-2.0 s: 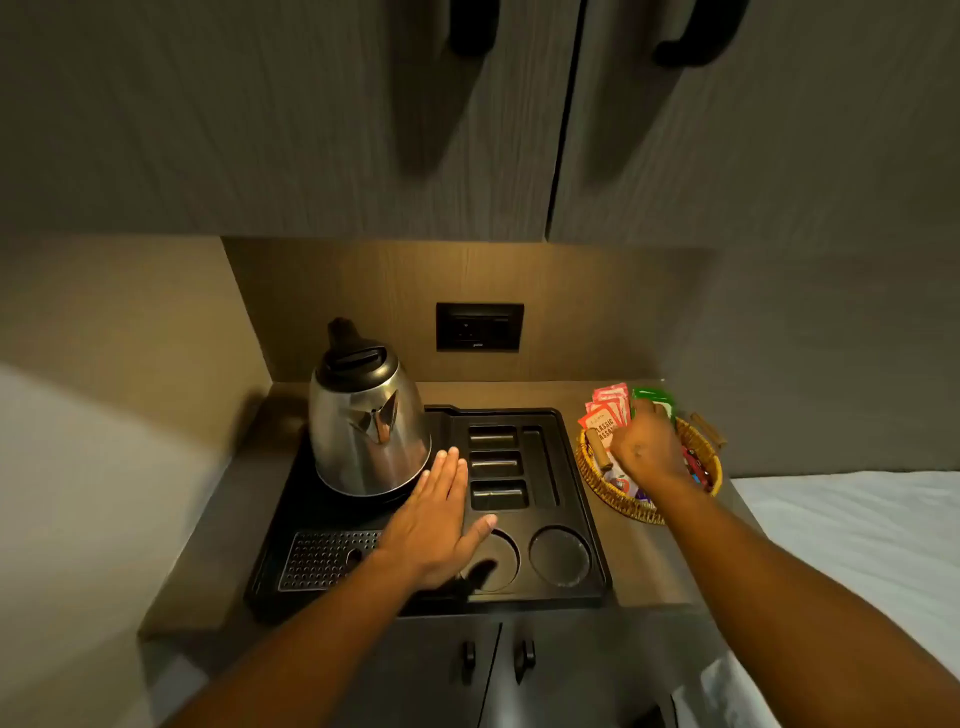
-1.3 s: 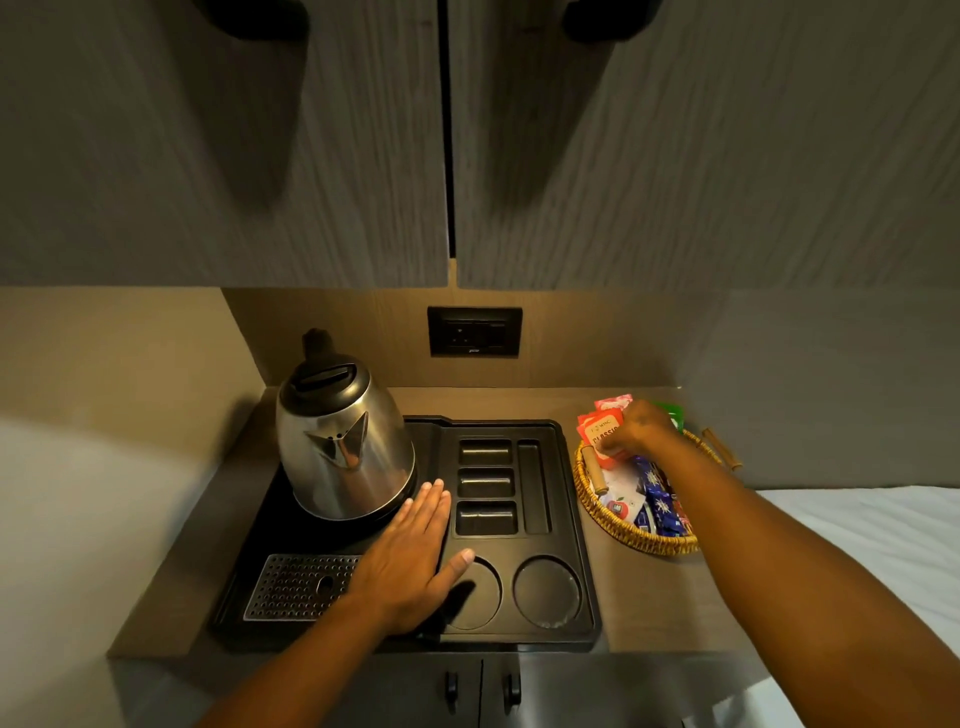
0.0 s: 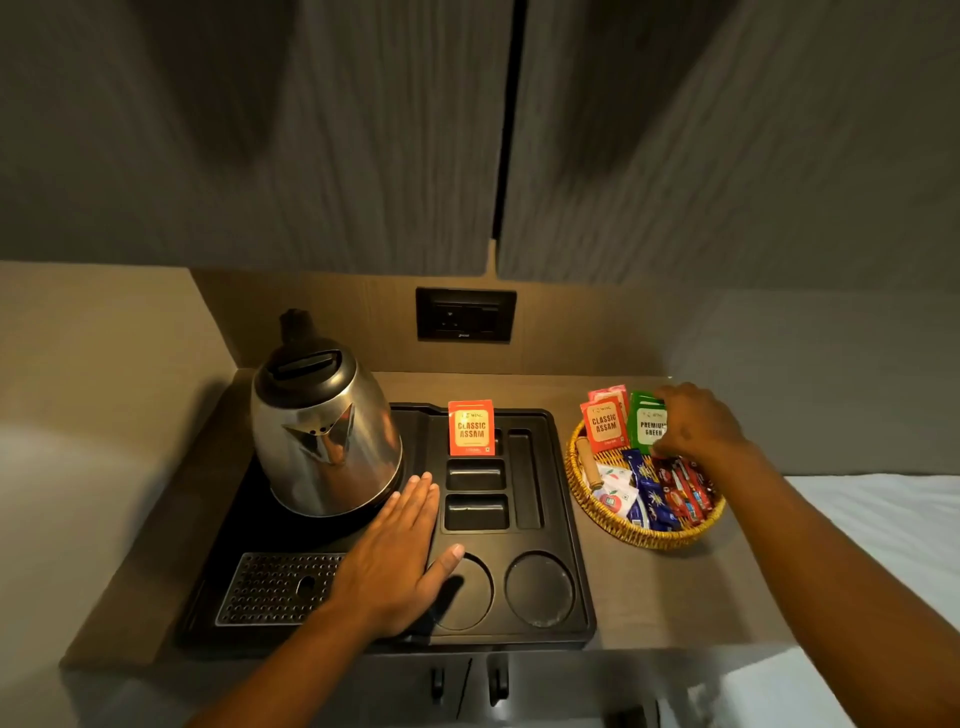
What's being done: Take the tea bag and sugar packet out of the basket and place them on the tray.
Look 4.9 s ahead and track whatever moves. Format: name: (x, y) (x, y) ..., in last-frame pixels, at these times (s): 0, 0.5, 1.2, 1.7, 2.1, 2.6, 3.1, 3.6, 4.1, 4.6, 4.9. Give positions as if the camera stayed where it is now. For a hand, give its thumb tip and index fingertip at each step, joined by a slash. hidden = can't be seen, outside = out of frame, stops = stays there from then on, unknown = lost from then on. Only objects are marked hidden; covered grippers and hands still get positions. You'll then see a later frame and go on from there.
green Premium Green tea bag: (650, 428) (649, 428) (606, 396) (471, 458) stops
white sugar packets: (615, 492) (615, 492) (615, 492) (613, 490) (612, 488) (612, 461) (484, 509) stops
blue sachets: (650, 489) (650, 489) (650, 489) (650, 489) (650, 489) (650, 489) (650, 489) (636, 476) (575, 433) (516, 455) (515, 456)
right hand: (652, 456)/(658, 407) (646, 453)/(656, 403) (622, 389)/(617, 381) (481, 442)/(475, 429) (623, 499)/(614, 464) (613, 458)/(617, 455) (526, 486)/(523, 462) (626, 514)/(650, 495) (563, 447)/(560, 432) (519, 446)/(534, 451) (651, 471)/(673, 460)

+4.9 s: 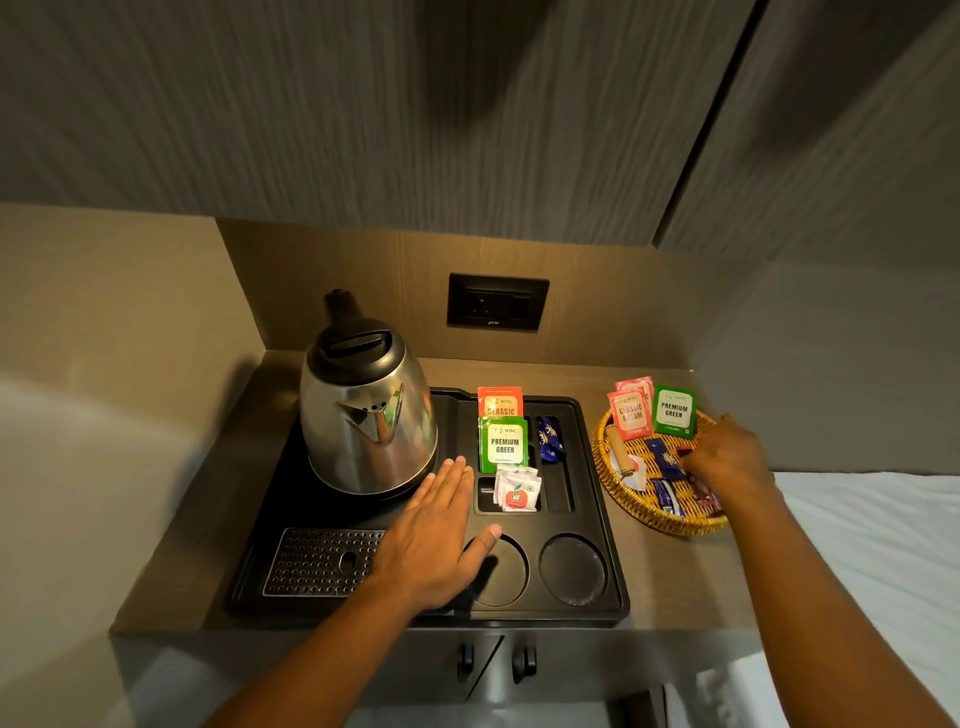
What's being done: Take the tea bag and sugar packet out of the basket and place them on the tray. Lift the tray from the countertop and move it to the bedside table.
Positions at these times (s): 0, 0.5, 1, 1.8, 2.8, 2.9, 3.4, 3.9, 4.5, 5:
red Classic Assam tea bag: (501, 405) (501, 405) (501, 405) (502, 415) (472, 418) (474, 401) (757, 483) hidden hidden hidden
green Premium Green tea bag: (504, 444) (504, 444) (504, 444) (506, 452) (476, 454) (477, 440) (747, 536) hidden hidden hidden
white sugar packets: (518, 491) (518, 491) (518, 491) (518, 497) (491, 498) (490, 488) (767, 614) hidden hidden hidden
blue sachets: (549, 440) (549, 440) (549, 440) (550, 441) (520, 446) (524, 434) (847, 549) hidden hidden hidden
red coffee sachets: (702, 489) (704, 457) (604, 444) (565, 500) (529, 497) (534, 493) (895, 662) hidden hidden hidden
black tray: (435, 504) (435, 504) (435, 504) (435, 506) (408, 504) (400, 493) (609, 581) outside hidden hidden
steel electric kettle: (367, 407) (367, 407) (367, 407) (367, 409) (339, 394) (332, 374) (522, 405) outside hidden hidden
left hand: (498, 524)/(469, 459) (498, 524)/(469, 460) (498, 528)/(469, 462) (367, 538)/(366, 541) (240, 453)/(240, 465) (228, 439)/(229, 453) (429, 491)/(436, 533) outside outside outside
right hand: (679, 460)/(701, 450) (678, 484)/(700, 475) (580, 444)/(601, 438) (592, 494)/(604, 500) (571, 486)/(575, 508) (574, 481)/(576, 502) (931, 635)/(926, 655) unknown

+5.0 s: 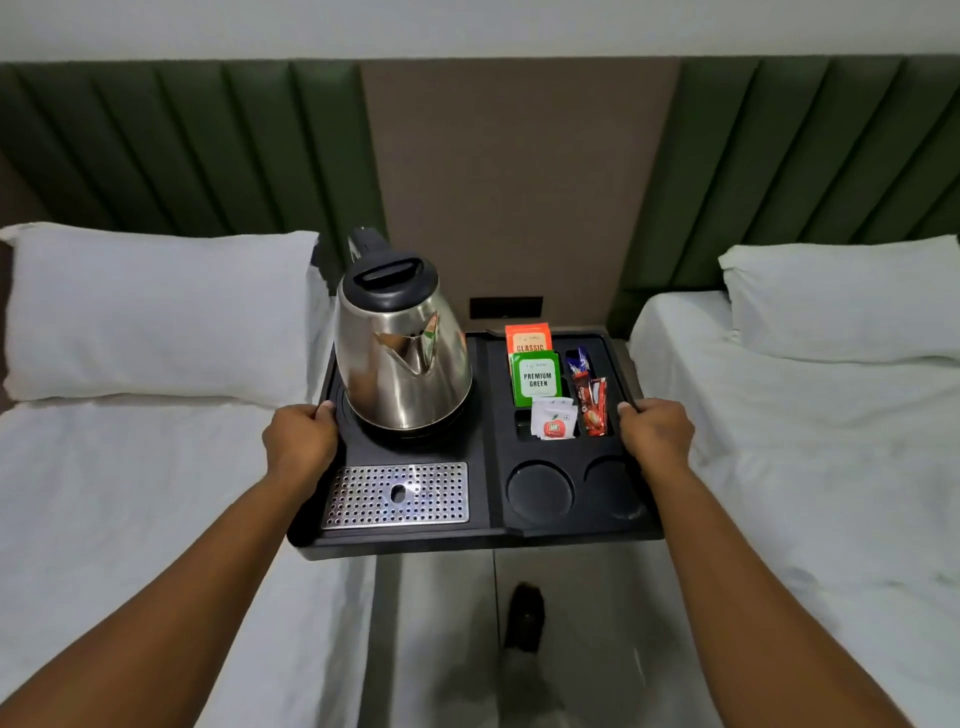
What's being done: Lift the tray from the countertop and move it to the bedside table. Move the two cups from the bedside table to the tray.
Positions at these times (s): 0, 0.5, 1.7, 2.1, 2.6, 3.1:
red Classic Assam tea bag: (528, 341) (513, 310) (501, 335) stops
green Premium Green tea bag: (537, 378) (516, 326) (503, 348) stops
white sugar packets: (554, 419) (524, 343) (510, 360) stops
blue sachets: (579, 363) (537, 318) (521, 341) stops
red coffee sachets: (593, 405) (545, 345) (525, 353) stops
black tray: (480, 440) (489, 344) (482, 359) stops
steel electric kettle: (402, 344) (449, 309) (449, 337) stops
small white cup: (564, 364) (564, 364) (564, 364) (570, 360) (506, 376) (506, 381)
small white cup: (586, 356) (586, 356) (586, 356) (584, 354) (531, 368) (528, 376)
left hand: (333, 392)/(341, 423) (417, 331)/(416, 349) (526, 373)/(512, 370) (576, 367)/(565, 353) (516, 381)/(501, 366) (514, 385)/(500, 370)
right hand: (621, 392)/(621, 399) (556, 331)/(558, 335) (584, 353)/(588, 335) (578, 363)/(585, 348) (522, 376)/(536, 360) (518, 386)/(533, 368)

